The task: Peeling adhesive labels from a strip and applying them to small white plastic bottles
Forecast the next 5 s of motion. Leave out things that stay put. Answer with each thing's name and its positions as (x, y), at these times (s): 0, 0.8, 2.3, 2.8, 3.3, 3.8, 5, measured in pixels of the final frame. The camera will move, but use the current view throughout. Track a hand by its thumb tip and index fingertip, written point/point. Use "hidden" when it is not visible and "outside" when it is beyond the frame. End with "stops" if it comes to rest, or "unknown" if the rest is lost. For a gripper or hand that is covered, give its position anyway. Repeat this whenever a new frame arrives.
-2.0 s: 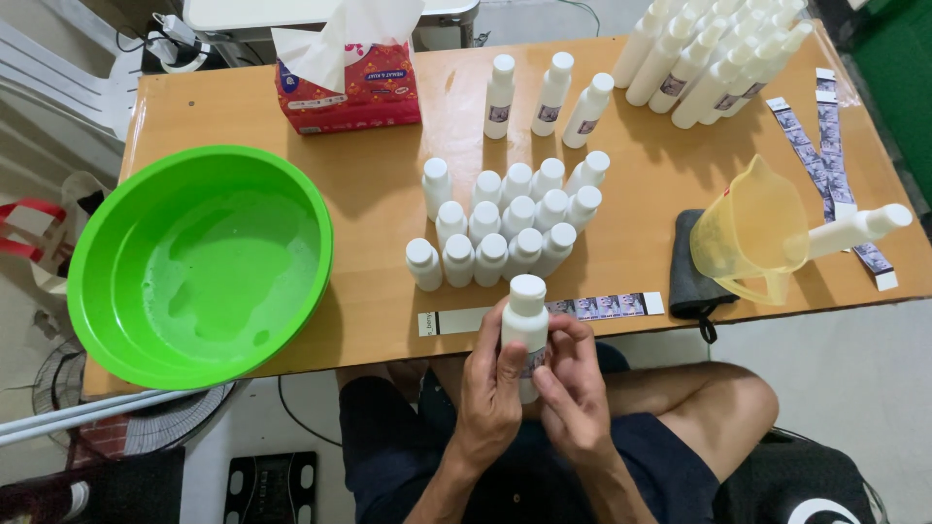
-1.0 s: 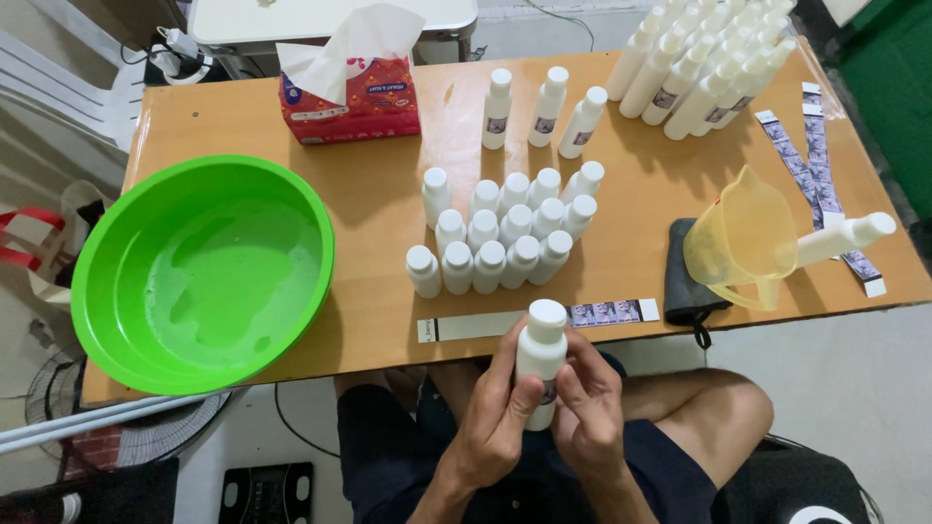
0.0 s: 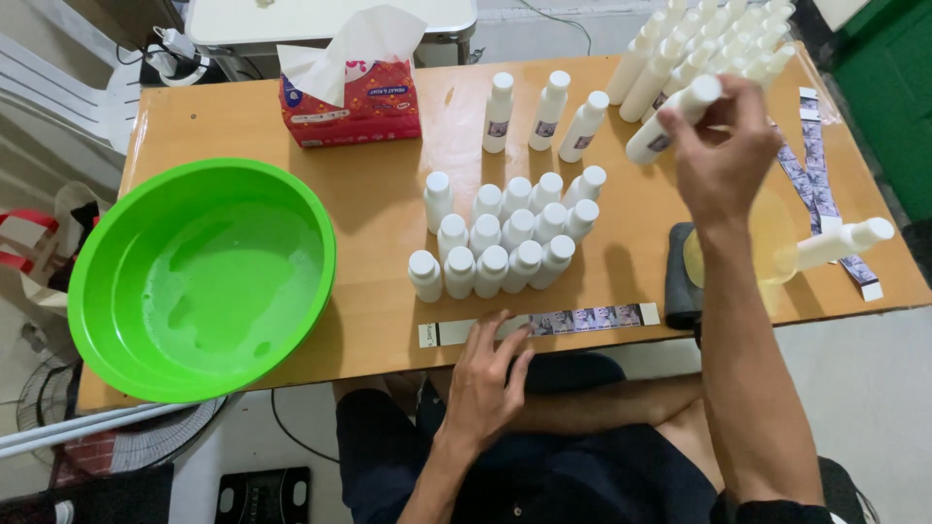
small white plastic bottle: (670, 122) (614, 146) stops
small white plastic bottle: (553, 262) (553, 262) (553, 262) (582, 325) (531, 333) (546, 338) (540, 340)
label backing strip: (539, 325) (539, 325) (539, 329) (504, 332) stops
purple picture label: (540, 325) (540, 325) (600, 229) (694, 298) (603, 318) (586, 356) (540, 365)
left hand: (529, 351)/(529, 325) (514, 340)/(508, 315) (535, 337)/(539, 326) (585, 358)/(527, 299) (560, 360)/(548, 341) (564, 358)/(554, 304) (524, 356)/(531, 310)
right hand: (662, 112)/(707, 79) (605, 271)/(606, 277) (556, 260)/(611, 218) (603, 332)/(691, 297) (611, 332)/(604, 313) (602, 360)/(633, 312) (552, 345)/(575, 282)

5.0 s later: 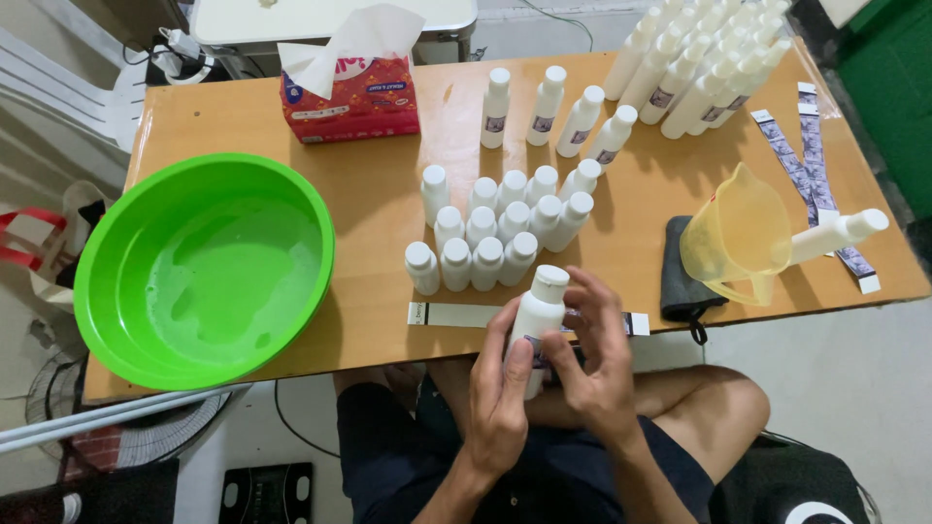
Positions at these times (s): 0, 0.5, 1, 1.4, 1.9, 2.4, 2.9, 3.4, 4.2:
small white plastic bottle: (536, 326) (528, 330) (542, 337) (527, 334) (665, 245) (627, 170) stops
label backing strip: (495, 317) (495, 317) (495, 317) (495, 317) (495, 317) (535, 313) (530, 315) (536, 316) (535, 325)
purple picture label: (536, 351) (529, 351) (542, 359) (528, 357) (640, 262) (628, 217) (619, 184) stops
left hand: (520, 341)/(528, 298) (508, 342)/(521, 300) (527, 354)/(530, 305) (501, 340)/(524, 307) (540, 333)/(540, 297) (542, 321)/(539, 316) (554, 333)/(535, 297) (553, 328)/(540, 304) (537, 328)/(538, 299)
right hand: (549, 332)/(571, 271) (539, 347)/(538, 298) (557, 330)/(550, 317) (542, 375)/(538, 300) (645, 252)/(698, 235) (612, 179)/(647, 150) (600, 264)/(601, 257) (556, 330)/(549, 309) (544, 332)/(552, 327)

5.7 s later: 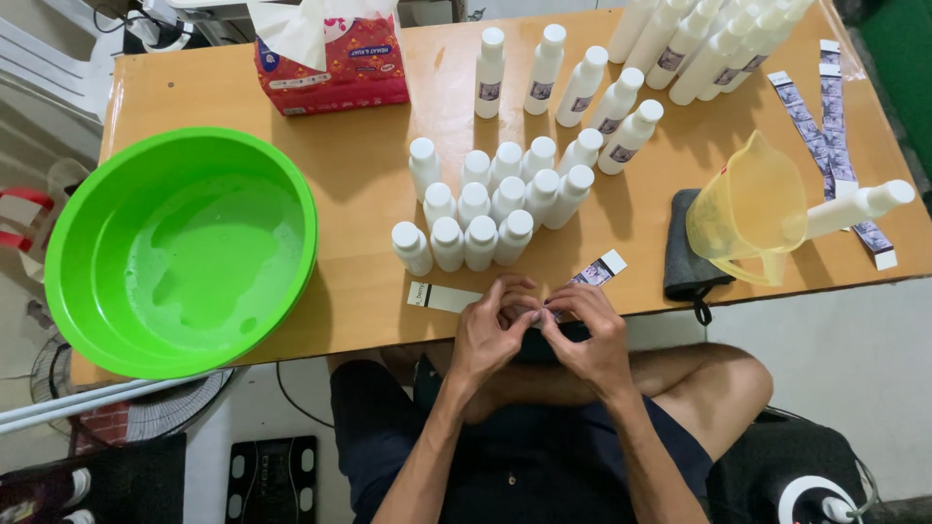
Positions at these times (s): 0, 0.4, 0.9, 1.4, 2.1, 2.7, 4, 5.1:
small white plastic bottle: (412, 249) (412, 249) (412, 249) (412, 249) (412, 249) (405, 252) (490, 300) (504, 324)
label backing strip: (530, 313) (534, 315) (541, 321) (536, 313) (493, 300) (480, 297) stops
purple picture label: (543, 314) (545, 316) (545, 315) (548, 310) (561, 306) (575, 284) (504, 315) (507, 342)
left hand: (533, 313)/(531, 285) (533, 316)/(531, 286) (532, 316)/(532, 286) (537, 318)/(532, 288) (522, 308)/(519, 281) (424, 265)/(395, 232) (475, 322)/(475, 263) (490, 337)/(499, 295)
right hand: (543, 308)/(545, 311) (542, 309)/(546, 312) (543, 310)/(550, 311) (548, 310)/(549, 316) (576, 307)/(576, 316) (586, 283)/(587, 296) (532, 363)/(582, 289) (529, 330)/(516, 294)

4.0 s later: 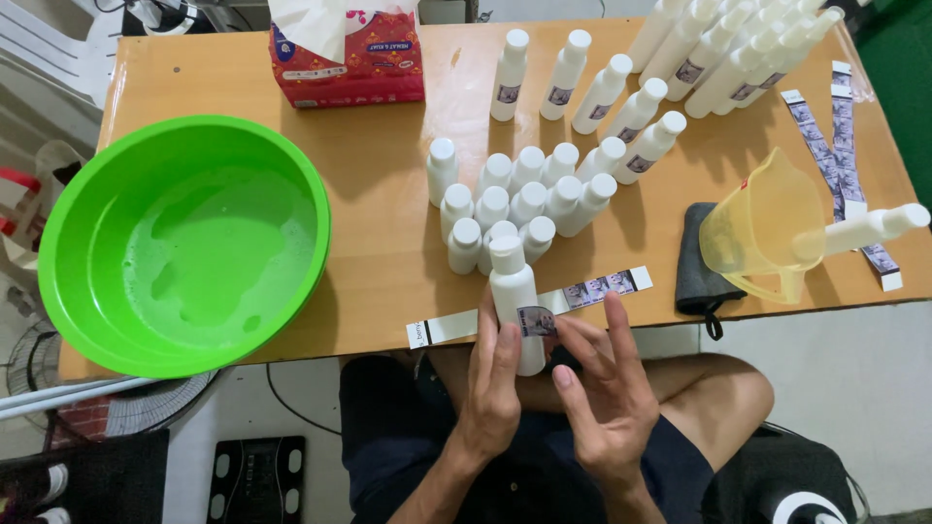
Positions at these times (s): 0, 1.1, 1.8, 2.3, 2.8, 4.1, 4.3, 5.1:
small white plastic bottle: (517, 304) (528, 329) (536, 343) (536, 350) (543, 343) (663, 190) (655, 181) (655, 184)
label backing strip: (545, 304) (545, 304) (545, 304) (545, 304) (545, 304) (539, 305) (529, 308) (534, 322)
purple picture label: (536, 320) (535, 348) (538, 368) (539, 367) (546, 357) (648, 201) stops
purple picture label: (577, 295) (577, 295) (577, 295) (577, 295) (577, 295) (577, 295) (577, 295) (567, 313)
left hand: (506, 326)/(502, 266) (518, 343)/(524, 300) (521, 349)/(536, 299) (518, 345)/(551, 334) (529, 342)/(549, 314) (542, 323)/(528, 296) (519, 323)/(515, 301) (548, 329)/(558, 309)
right hand: (559, 371)/(613, 297) (557, 337)/(541, 299) (555, 352)/(541, 301) (573, 323)/(543, 311) (554, 339)/(547, 313) (645, 191)/(686, 165) (636, 182)/(679, 154) (548, 319)/(565, 306)

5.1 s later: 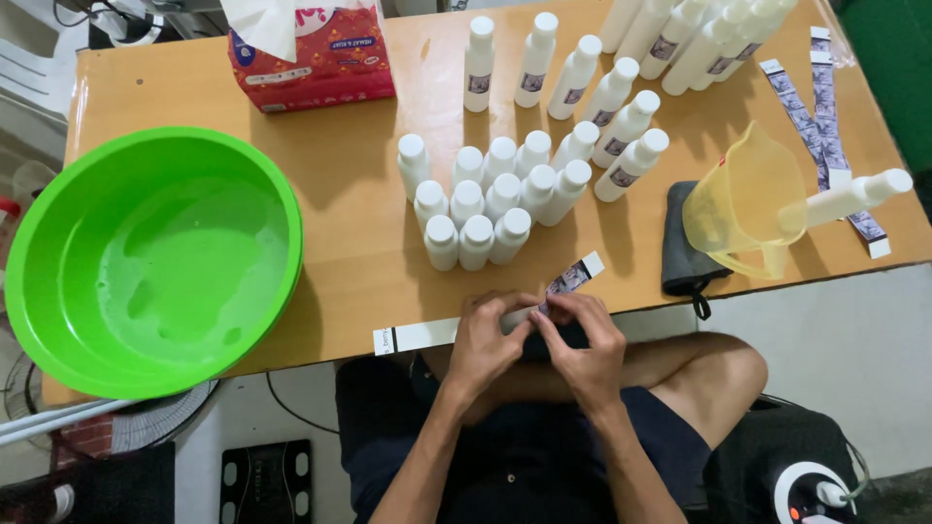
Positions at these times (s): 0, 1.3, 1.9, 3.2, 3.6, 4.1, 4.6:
label backing strip: (510, 319) (513, 326) (512, 325) (503, 321) (486, 309) stops
purple picture label: (543, 307) (544, 321) (543, 318) (563, 318) (598, 325) (568, 298) (586, 305)
left hand: (534, 321)/(542, 300) (537, 328)/(537, 309) (541, 324)/(539, 310) (534, 310)/(535, 291) (522, 304)/(523, 302) (460, 292)/(459, 276) (447, 261)/(409, 241)
right hand: (531, 311)/(547, 298) (544, 315)/(536, 311) (541, 318)/(538, 312) (577, 306)/(576, 311) (613, 309)/(625, 317) (572, 292)/(575, 276) (593, 300)/(590, 292)

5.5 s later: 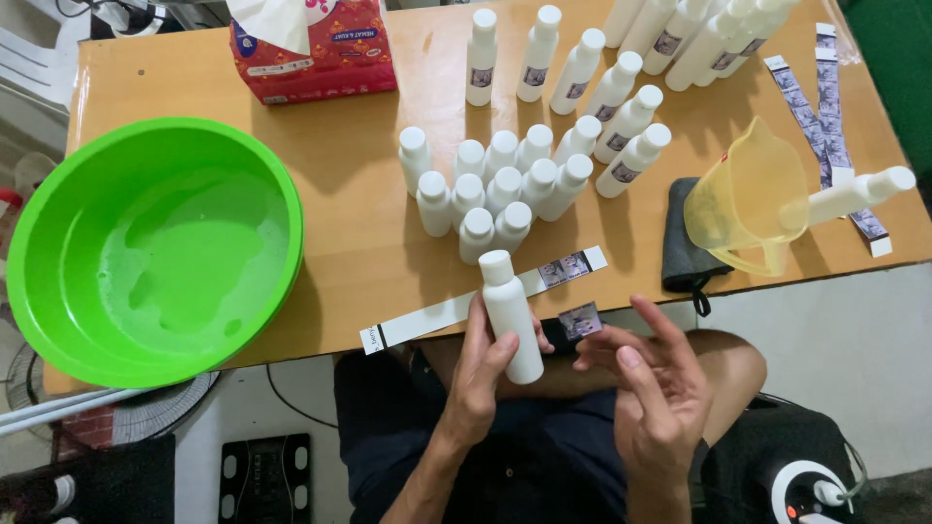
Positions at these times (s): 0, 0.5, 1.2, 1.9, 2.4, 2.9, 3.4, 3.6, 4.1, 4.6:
small white plastic bottle: (511, 319) (526, 325) (540, 318) (536, 318) (552, 340) (544, 337) (500, 127) (488, 44) (460, 86) (481, 80)
purple picture label: (580, 322) (568, 346) (557, 343) (548, 340) (553, 359) (545, 353) (501, 173) (483, 142) (462, 106) (486, 100)
left hand: (512, 334)/(522, 302) (518, 334)/(511, 268) (516, 331)/(524, 271) (531, 334)/(518, 275) (534, 351)/(536, 294) (524, 348)/(524, 294) (524, 163)/(464, 63) (501, 74)/(483, 22) (458, 102)/(448, 71) (571, 294)/(565, 294)
right hand: (626, 352)/(637, 299) (578, 351)/(614, 304) (596, 337)/(602, 301) (588, 343)/(597, 302) (560, 349)/(553, 319) (554, 362)/(547, 316) (612, 317)/(614, 286) (613, 287)/(615, 269) (611, 288)/(611, 273) (577, 283)/(592, 262)

